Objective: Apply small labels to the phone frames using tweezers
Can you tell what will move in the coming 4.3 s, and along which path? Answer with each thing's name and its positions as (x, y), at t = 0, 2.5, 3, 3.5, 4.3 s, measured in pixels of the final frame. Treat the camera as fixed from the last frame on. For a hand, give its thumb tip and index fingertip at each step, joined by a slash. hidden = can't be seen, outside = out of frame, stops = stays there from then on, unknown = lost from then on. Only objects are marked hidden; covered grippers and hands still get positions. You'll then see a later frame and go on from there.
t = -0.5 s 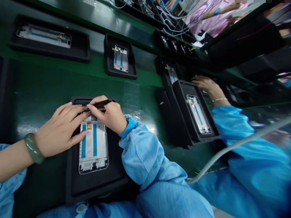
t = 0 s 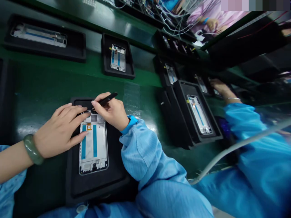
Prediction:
black tweezers: (105, 101) (133, 80) (120, 84) (103, 98) (98, 98)
black foam tray with phone frame: (118, 57) (69, 110) (82, 142) stops
right hand: (93, 103)/(94, 103) (122, 83)/(122, 86) (116, 73)/(106, 86) (88, 98)/(90, 101) (102, 99)/(102, 93)

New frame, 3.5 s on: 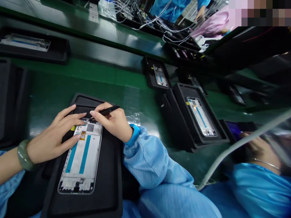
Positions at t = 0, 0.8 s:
left hand: (79, 137)/(84, 125) (78, 135)/(91, 125)
right hand: (91, 112)/(93, 114) (105, 110)/(105, 104)

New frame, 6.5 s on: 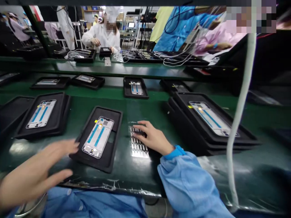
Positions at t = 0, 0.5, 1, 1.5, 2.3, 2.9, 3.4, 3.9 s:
black tweezers: (139, 125) (164, 120) (155, 118) (164, 126) (152, 125) (175, 120) (178, 124) (170, 123)
clear sheet of small labels: (139, 140) (139, 140) (142, 139) (140, 142) (138, 131) (148, 125) (145, 133) (141, 127)
black foam tray with phone frame: (98, 137) (101, 137) (107, 140) stops
left hand: (77, 164)/(84, 142) (118, 165)/(126, 145) (135, 130)/(136, 128) (138, 136)/(138, 127) (142, 121)/(143, 123) (146, 119)/(144, 118) (142, 143)/(149, 129) (140, 132)/(139, 119)
right hand: (136, 131)/(134, 124) (155, 114)/(150, 117) (145, 114)/(148, 116) (153, 124)/(150, 121) (143, 122)/(142, 126) (165, 117)/(159, 116) (170, 118)/(168, 122) (168, 119)/(164, 122)

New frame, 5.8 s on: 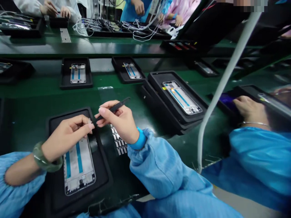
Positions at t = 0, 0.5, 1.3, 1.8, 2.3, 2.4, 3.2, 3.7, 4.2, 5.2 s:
black tweezers: (113, 110) (81, 113) (85, 117) (80, 118) (83, 116) (83, 117) (83, 117) (74, 123) (77, 119) (79, 118)
left hand: (97, 124)/(90, 132) (67, 148)/(68, 134) (68, 147)/(70, 136) (68, 146)/(73, 133) stops
right hand: (99, 109)/(100, 108) (67, 115)/(75, 115) (71, 119)/(74, 116) (67, 123)/(68, 121) (72, 119)/(74, 115) (72, 119)/(73, 116) (72, 120)/(72, 117) (66, 124)/(64, 121) (68, 122)/(67, 118) (70, 121)/(69, 120)

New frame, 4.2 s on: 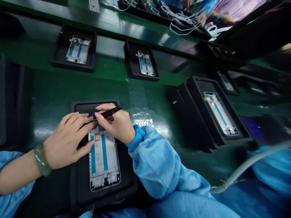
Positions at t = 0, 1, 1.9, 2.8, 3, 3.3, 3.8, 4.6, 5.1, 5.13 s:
black tweezers: (108, 113) (110, 113) (110, 113) (107, 111) (110, 108) (110, 100) (106, 125) (123, 116) (133, 106) (132, 101)
black foam tray with phone frame: (76, 49) (76, 49) (76, 49) (76, 49) (76, 49) (76, 49) (76, 49) (76, 49) (35, 38) (34, 36)
left hand: (93, 140)/(97, 123) (92, 140)/(98, 124) (91, 140)/(96, 125) (97, 120)/(93, 118) (97, 118)/(93, 120) (92, 114)/(88, 105) (88, 127)/(88, 117) (77, 112)/(78, 93) (41, 65)/(41, 58) (41, 65)/(40, 57)
right hand: (97, 114)/(95, 109) (99, 114)/(97, 112) (97, 115)/(96, 112) (104, 114)/(102, 107) (107, 108)/(104, 101) (108, 103)/(107, 96) (102, 120)/(97, 118) (105, 117)/(107, 116) (118, 103)/(114, 110) (122, 99)/(116, 106)

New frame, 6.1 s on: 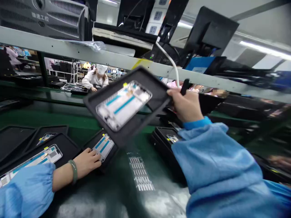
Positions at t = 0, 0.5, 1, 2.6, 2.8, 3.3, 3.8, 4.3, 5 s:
black tweezers: (185, 87) (145, 92) (123, 95) (153, 164) (154, 159) (151, 159) (150, 159) (153, 154) (124, 151)
black foam tray with phone frame: (102, 149) (105, 173) stops
black foam tray with phone frame: (32, 165) (33, 163) (43, 144) (58, 147) hidden hidden hidden hidden hidden
left hand: (95, 165)/(100, 166) (60, 158)/(74, 146) (82, 147)/(84, 133) unknown

